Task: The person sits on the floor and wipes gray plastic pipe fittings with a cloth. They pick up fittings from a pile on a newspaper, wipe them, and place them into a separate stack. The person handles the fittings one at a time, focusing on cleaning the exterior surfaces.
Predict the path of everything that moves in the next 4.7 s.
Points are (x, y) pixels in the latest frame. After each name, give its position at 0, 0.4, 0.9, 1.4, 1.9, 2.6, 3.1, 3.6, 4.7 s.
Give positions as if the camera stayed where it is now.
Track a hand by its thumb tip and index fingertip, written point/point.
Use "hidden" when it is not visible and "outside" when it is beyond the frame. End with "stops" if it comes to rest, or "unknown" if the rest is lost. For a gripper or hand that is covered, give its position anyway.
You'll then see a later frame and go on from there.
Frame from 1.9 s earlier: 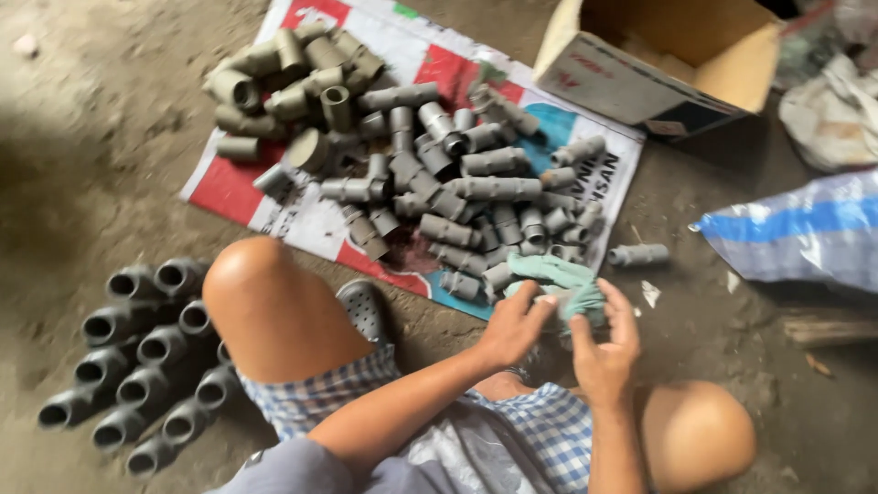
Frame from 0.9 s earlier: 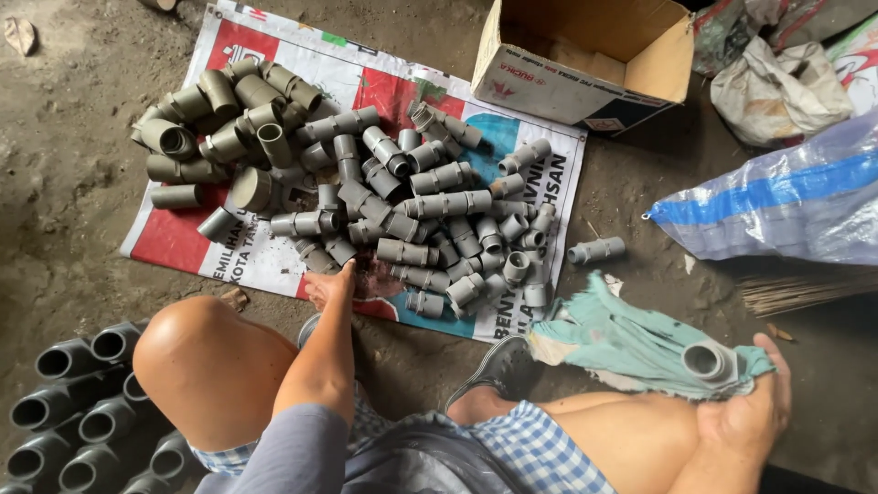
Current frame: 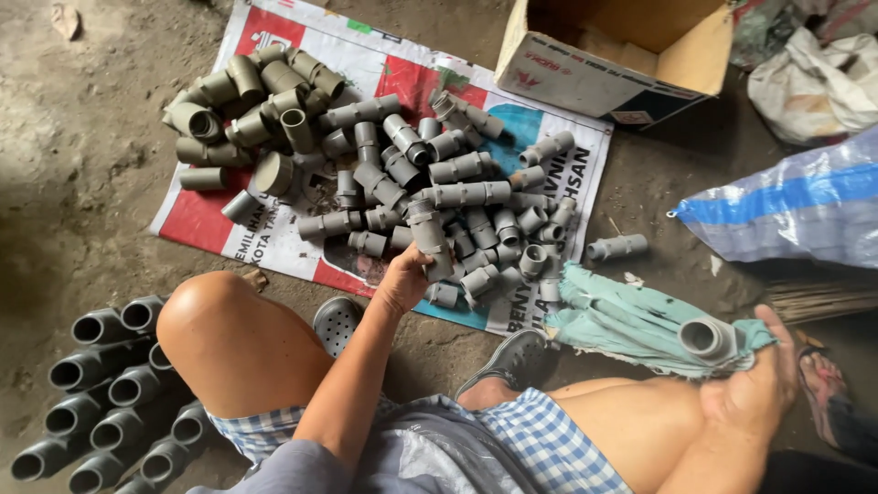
light green cloth: (624, 322) (633, 343) (645, 350) (608, 340) (565, 310) (603, 333) (499, 365) (506, 368) (543, 380)
large gray threaded pipe adapter: (705, 339) (708, 349) (679, 345) (549, 311) (533, 300) (516, 331) (517, 321) (515, 305) (539, 309)
slim gray pipe fitting: (429, 240) (446, 241) (442, 196) (461, 235) stops
left hand: (430, 259)/(440, 242) (438, 241)/(459, 240) (442, 193)/(444, 204) (533, 273)/(528, 302) (519, 284)/(517, 295) (501, 281)/(501, 311) (495, 264)/(504, 285) (493, 265)/(504, 290) (494, 286)/(509, 276)
right hand: (753, 326)/(766, 310) (759, 341)/(773, 326) (744, 349)/(761, 326) (580, 331)/(596, 287) (570, 298)/(569, 279) (543, 343)/(548, 297) (532, 323)/(540, 281) (534, 360)/(561, 282) (608, 323)/(595, 271)

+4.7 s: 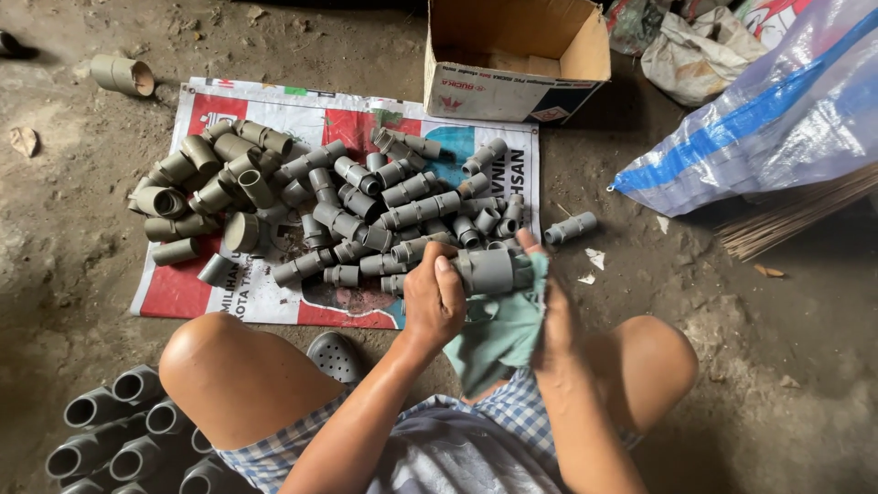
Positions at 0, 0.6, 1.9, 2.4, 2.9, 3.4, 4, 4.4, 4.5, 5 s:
light green cloth: (499, 329) (490, 277) (493, 332) (491, 324) (497, 294) (533, 330) (536, 297) (519, 287) (509, 295) (509, 291)
large gray threaded pipe adapter: (483, 272) (486, 281) (479, 291) (483, 292) (485, 298) (466, 290) (489, 312) (483, 304) (477, 303) (483, 297)
left hand: (441, 263)/(455, 255) (485, 300)/(480, 263) (471, 298)/(467, 283) (481, 301)/(475, 292) (476, 301)/(478, 293) (435, 257)/(443, 277) (470, 270)/(481, 301) (463, 268)/(475, 301) (463, 272)/(473, 300) (456, 253)/(471, 285)
right hand: (535, 263)/(519, 227) (500, 274)/(513, 252) (495, 277)/(501, 261) (513, 276)/(511, 262) (497, 284)/(508, 262) (564, 330)/(580, 264) (527, 301)/(506, 291) (523, 292)/(509, 282) (485, 311)/(469, 307) (511, 276)/(504, 270)

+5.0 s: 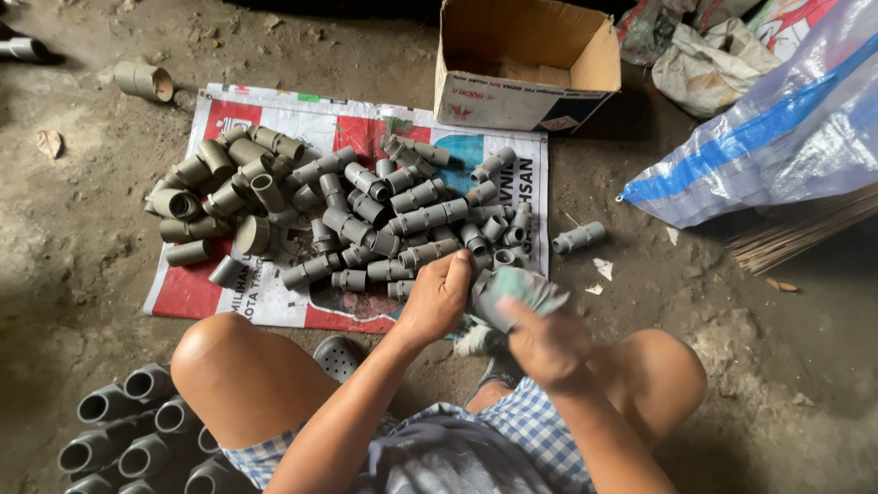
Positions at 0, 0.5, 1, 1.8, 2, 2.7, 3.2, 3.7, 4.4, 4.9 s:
large gray threaded pipe adapter: (488, 301) (496, 311) (500, 315) (502, 322) (505, 319) (495, 325) (492, 316) (498, 323) (499, 318) (498, 329)
left hand: (463, 257)/(477, 289) (470, 264)/(482, 283) (483, 263)/(484, 293) (483, 268)/(490, 301) (485, 268)/(492, 302) (480, 269)/(483, 310) (478, 267)/(480, 312) (478, 264)/(485, 303) (488, 267)/(500, 298) (486, 260)/(486, 309)
right hand: (517, 280)/(510, 275) (502, 302)/(494, 283) (508, 302)/(497, 286) (505, 310)/(491, 297) (503, 298)/(492, 276) (497, 303)/(480, 287) (517, 302)/(507, 282) (496, 306)/(485, 289) (521, 303)/(514, 279) (511, 315)/(481, 299)

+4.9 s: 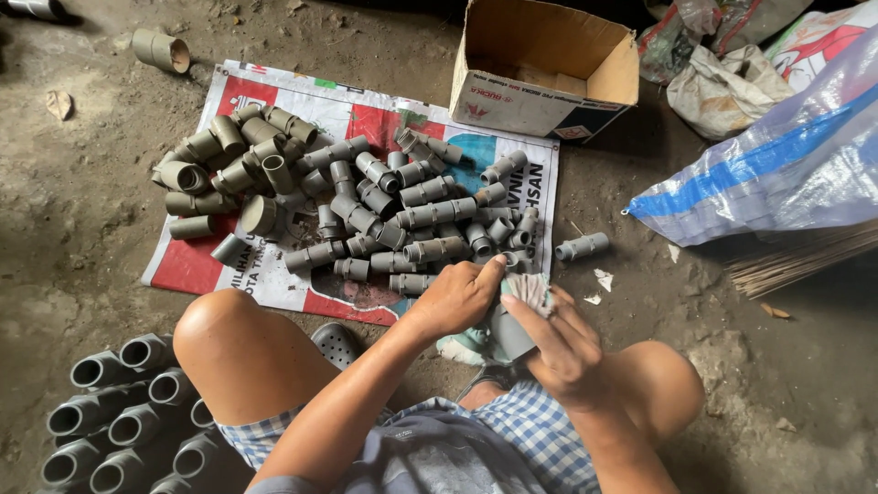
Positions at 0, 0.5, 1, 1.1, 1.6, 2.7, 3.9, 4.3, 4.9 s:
light green cloth: (521, 296) (539, 309) (548, 310) (539, 313) (540, 306) (535, 309) (520, 293) (519, 284) (522, 308)
large gray threaded pipe adapter: (509, 327) (510, 329) (514, 322) (512, 326) (509, 315) (512, 320) (499, 306) (510, 301) (466, 272)
left hand: (502, 258)/(496, 307) (500, 257)/(475, 306) (505, 265)/(490, 297) (502, 263)/(489, 302) (499, 262)/(497, 301) (495, 270)/(496, 291) (483, 257)/(483, 283) (489, 263)/(496, 256) (450, 277)/(466, 227)
right hand: (525, 313)/(498, 295) (519, 323)/(536, 308) (542, 303)/(553, 294) (527, 318)/(541, 297) (529, 304)/(541, 293) (509, 302)/(524, 277) (514, 297)/(521, 280) (526, 291)/(528, 281) (548, 306)/(555, 252)

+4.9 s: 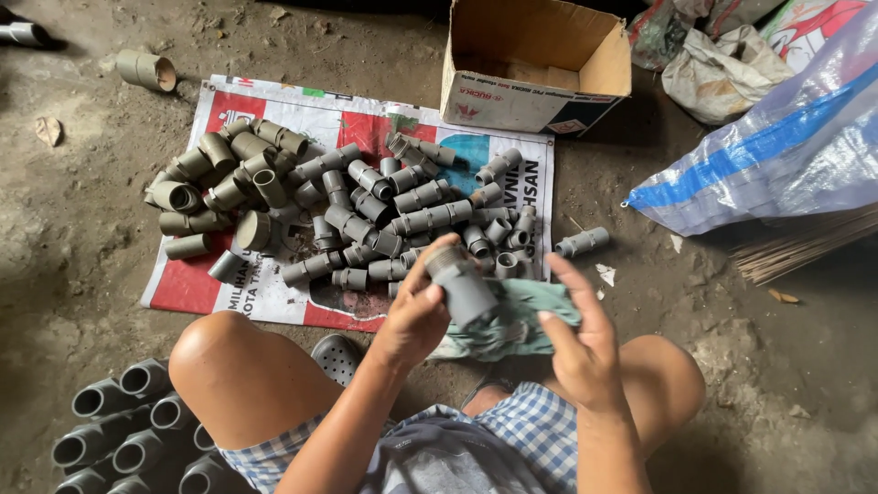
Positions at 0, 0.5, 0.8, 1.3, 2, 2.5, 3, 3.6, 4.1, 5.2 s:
light green cloth: (519, 318) (472, 288) (483, 272) (509, 332) (489, 366) (500, 347) (501, 317) (509, 299) (505, 299) (528, 297)
large gray threaded pipe adapter: (460, 284) (439, 274) (460, 279) (463, 281) (479, 324) (502, 305) (517, 316) (495, 301) (492, 306) (454, 293)
left hand: (442, 291)/(457, 237) (452, 269)/(449, 242) (464, 281)/(471, 247) (464, 266)/(493, 271) (476, 264)/(501, 293) (490, 290)/(487, 294) (477, 262)/(486, 280) (470, 264)/(473, 277) (497, 286)/(491, 300) (426, 254)/(441, 268)
right hand: (545, 314)/(549, 258) (473, 320)/(492, 260) (452, 324)/(487, 262) (510, 318)/(525, 289) (504, 340)/(509, 274) (517, 320)/(531, 272) (513, 282)/(502, 265) (527, 290)/(520, 269) (522, 284)/(497, 272) (578, 280)/(566, 264)

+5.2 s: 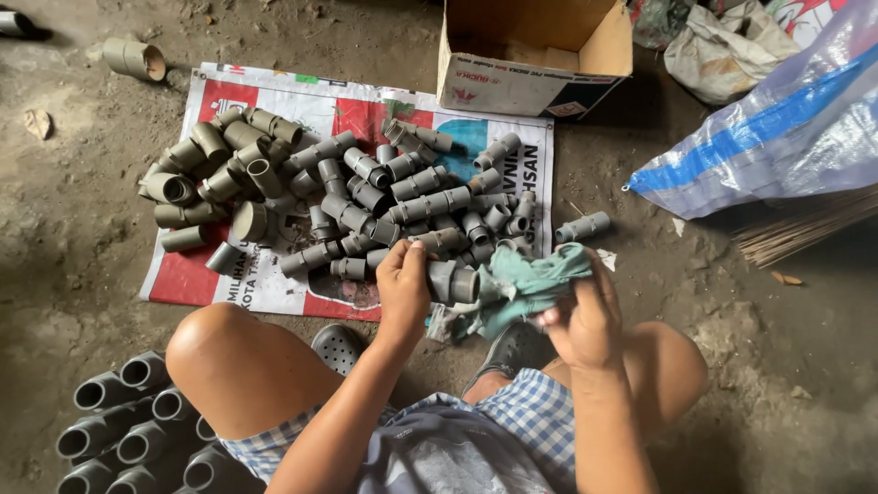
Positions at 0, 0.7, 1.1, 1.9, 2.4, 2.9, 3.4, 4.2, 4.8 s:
light green cloth: (524, 285) (485, 296) (507, 292) (509, 302) (515, 287) (507, 283) (501, 286) (543, 291) (559, 285)
large gray threaded pipe adapter: (450, 283) (455, 280) (468, 292) (467, 285) (480, 278) (461, 274) (461, 271) (486, 275) (509, 296)
left hand: (421, 243)/(436, 257) (428, 242)/(444, 259) (436, 249)/(452, 267) (465, 257)/(468, 255) (480, 275)/(473, 247) (476, 252)/(469, 265) (472, 248)/(464, 263) (500, 292)/(468, 259) (531, 325)/(493, 274)
right hand: (575, 267)/(563, 251) (489, 290)/(476, 271) (534, 273)/(536, 264) (473, 313)/(499, 287) (494, 303)/(519, 280) (505, 298)/(502, 295) (497, 302)/(499, 304) (608, 284)/(587, 274) (547, 303)/(558, 267)

